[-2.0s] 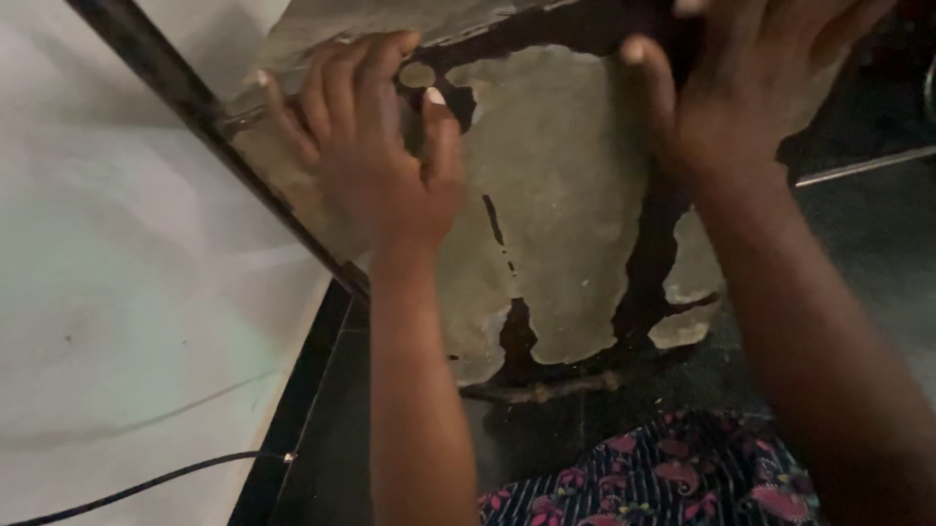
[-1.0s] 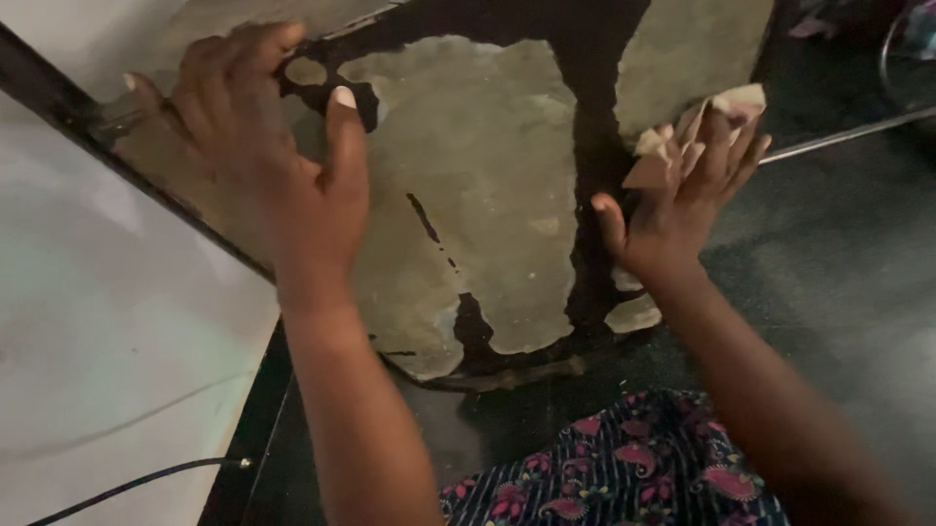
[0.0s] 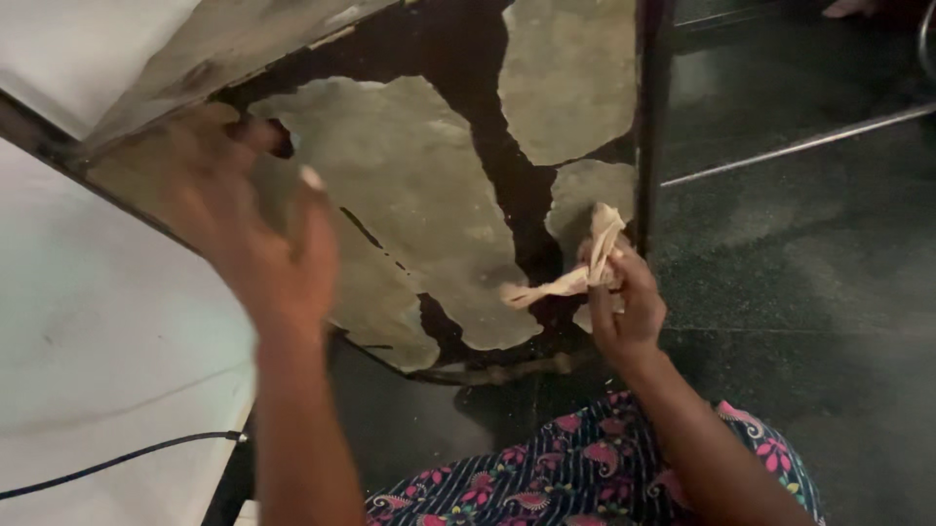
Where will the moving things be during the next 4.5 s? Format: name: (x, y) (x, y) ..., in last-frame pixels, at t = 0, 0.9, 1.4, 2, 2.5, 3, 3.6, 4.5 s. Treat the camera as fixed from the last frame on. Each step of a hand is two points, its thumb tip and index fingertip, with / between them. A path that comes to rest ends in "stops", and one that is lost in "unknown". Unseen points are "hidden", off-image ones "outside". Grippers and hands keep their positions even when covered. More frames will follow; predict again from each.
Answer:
crumpled beige cleaning cloth: (585, 266) (398, 146) hidden hidden (137, 133) (111, 179) (330, 321) (375, 347)
left hand: (322, 183)/(280, 142) (456, 195)/(402, 143) outside (456, 13)/outside (179, 129)/(152, 119) (211, 183)/(111, 181) (349, 320)/(320, 311) (352, 354)/(335, 338)
right hand: (597, 276)/(614, 255) (585, 277)/(615, 238) (566, 277)/(594, 223) (567, 281)/(589, 235) (569, 283)/(589, 237) (569, 280)/(590, 241) (545, 293)/(551, 256) (427, 413)/(423, 393)

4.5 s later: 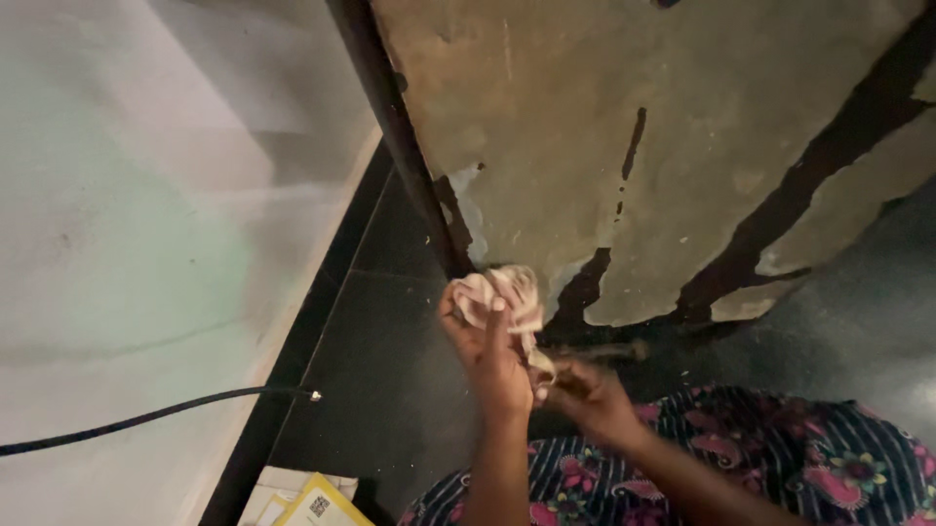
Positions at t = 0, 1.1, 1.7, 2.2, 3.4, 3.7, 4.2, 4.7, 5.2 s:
crumpled beige cleaning cloth: (502, 302) (597, 289) (537, 183) (474, 283) (508, 270) (649, 31) (619, 145) (581, 282) (584, 278)
left hand: (500, 308)/(463, 284) (505, 312)/(480, 289) (472, 303)/(438, 279) (419, 333)/(439, 281) (496, 337)/(448, 278) (507, 342)/(458, 281) (538, 338)/(484, 286) (550, 348)/(491, 294) (567, 344)/(533, 304)
right hand: (549, 389)/(538, 364) (606, 302)/(610, 270) (506, 242)/(535, 177) (477, 327)/(463, 280) (506, 310)/(496, 257) (554, 162)/(636, 44) (547, 224)/(622, 135) (566, 323)/(575, 274) (553, 321)/(552, 278)

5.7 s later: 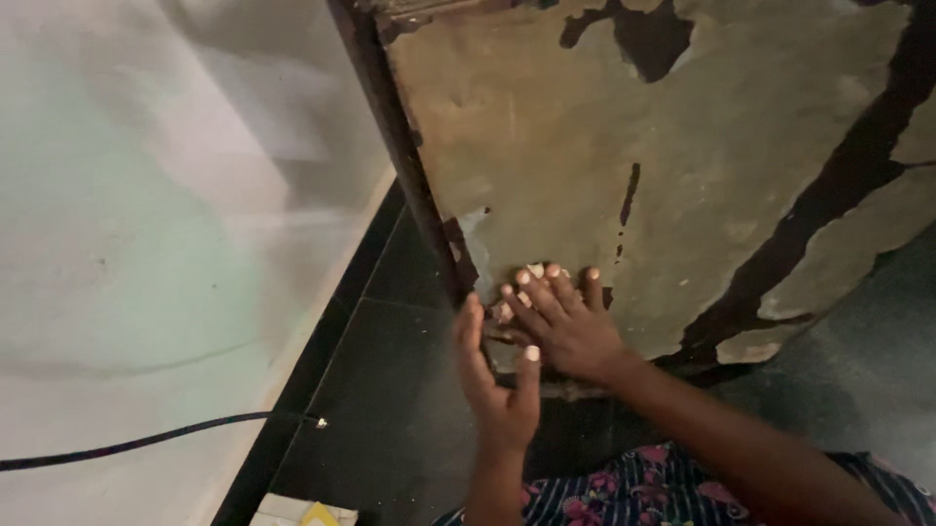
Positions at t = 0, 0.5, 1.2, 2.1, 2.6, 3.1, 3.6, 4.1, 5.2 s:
crumpled beige cleaning cloth: (526, 289) (430, 160) (433, 221) (465, 102) (645, 70) (802, 14) (723, 24) outside (659, 185)
left hand: (527, 347)/(474, 306) (495, 341)/(444, 299) (497, 346)/(399, 318) (535, 349)/(462, 299) (598, 281)/(501, 206) (671, 36)/outside (676, 18)/outside (672, 19)/outside (673, 13)/outside
right hand: (511, 333)/(507, 286) (419, 229)/(417, 150) (433, 257)/(418, 210) (453, 172)/(445, 76) (632, 110)/outside (752, 84)/(801, 12) (625, 157)/(654, 56) (819, 90)/outside (634, 240)/(646, 210)

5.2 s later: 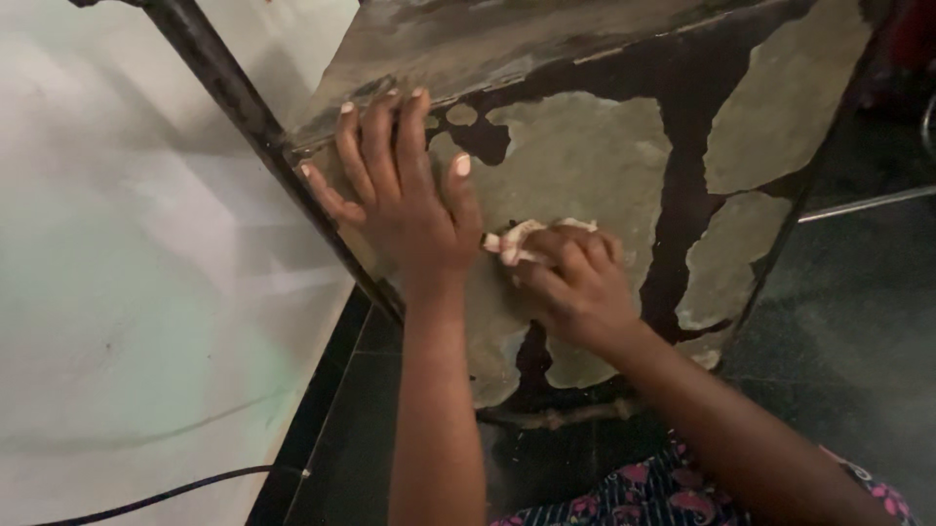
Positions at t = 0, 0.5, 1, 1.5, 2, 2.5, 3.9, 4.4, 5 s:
crumpled beige cleaning cloth: (534, 240) (765, 174) (692, 264) (814, 158) (657, 296) (652, 302) (626, 248) (641, 308) (720, 168)
left hand: (450, 151)/(417, 96) (446, 153)/(409, 99) (430, 147)/(385, 98) (441, 147)/(392, 97) (447, 137)/(399, 97) (447, 176)/(376, 128) (690, 281)/(668, 243) (687, 351)/(675, 306) (765, 230)/(772, 180)
right hand: (527, 284)/(523, 262) (741, 200)/(755, 198) (682, 273)/(689, 280) (780, 192)/(807, 186) (656, 316)/(656, 307) (662, 317)/(668, 301) (694, 307)/(697, 285) (766, 283)/(757, 287) (777, 269)/(783, 267)

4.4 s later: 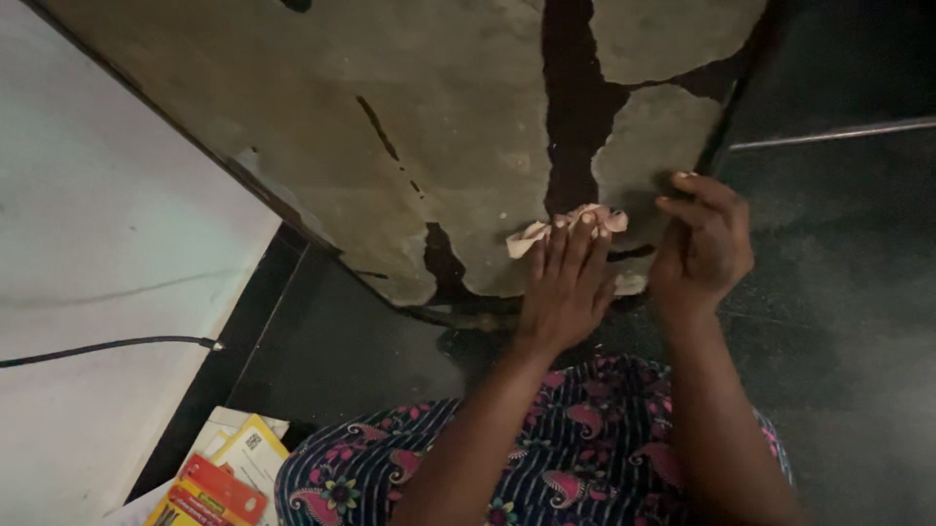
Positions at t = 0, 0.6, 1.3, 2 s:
crumpled beige cleaning cloth: (567, 228) (640, 50) (645, 91) (606, 194)
left hand: (610, 278)/(602, 228) (685, 136)/(701, 68) (709, 149)/(711, 90) (661, 236)/(656, 186)
right hand: (683, 202)/(668, 205) (705, 187)/(709, 184) (736, 178)/(741, 171) (743, 181)/(744, 178)

